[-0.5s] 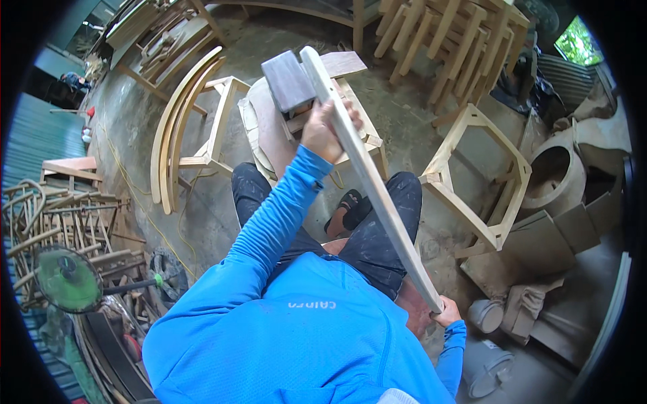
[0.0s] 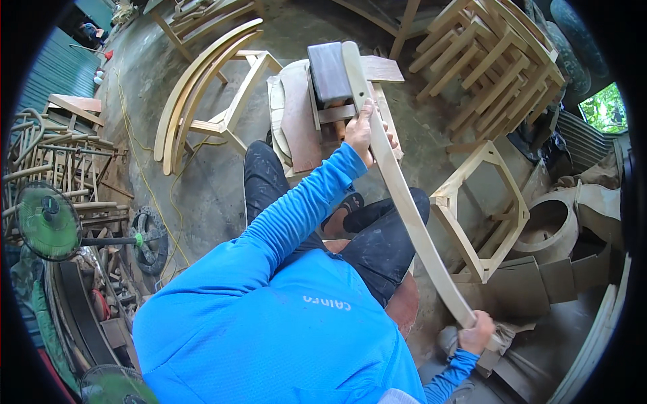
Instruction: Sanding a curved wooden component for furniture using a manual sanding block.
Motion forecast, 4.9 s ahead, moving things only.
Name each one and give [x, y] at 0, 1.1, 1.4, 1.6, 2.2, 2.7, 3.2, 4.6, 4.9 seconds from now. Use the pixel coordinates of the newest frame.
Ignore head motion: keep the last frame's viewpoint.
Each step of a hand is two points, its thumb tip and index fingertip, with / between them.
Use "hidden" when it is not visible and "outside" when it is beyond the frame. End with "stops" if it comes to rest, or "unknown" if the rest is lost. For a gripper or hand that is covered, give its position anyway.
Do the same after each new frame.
long curved wooden slat: [398, 192] [375, 153] [363, 128] [376, 157] [370, 145] [340, 85] [373, 144] [363, 122] [393, 176]
left hand: [363, 99]/[380, 114] [359, 86]/[352, 63] [344, 56]/[337, 37] [363, 85]/[354, 63] [356, 83]/[349, 60] [327, 15]/outside [360, 80]/[353, 59] [348, 66]/[340, 44] [377, 126]/[364, 99]
right hand: [469, 321]/[473, 315] [442, 359]/[461, 320] [433, 306]/[449, 256] [441, 368]/[464, 319] [437, 351]/[457, 309] [378, 210]/[391, 176] [438, 341]/[457, 296] [429, 293]/[442, 255] [448, 369]/[462, 340]

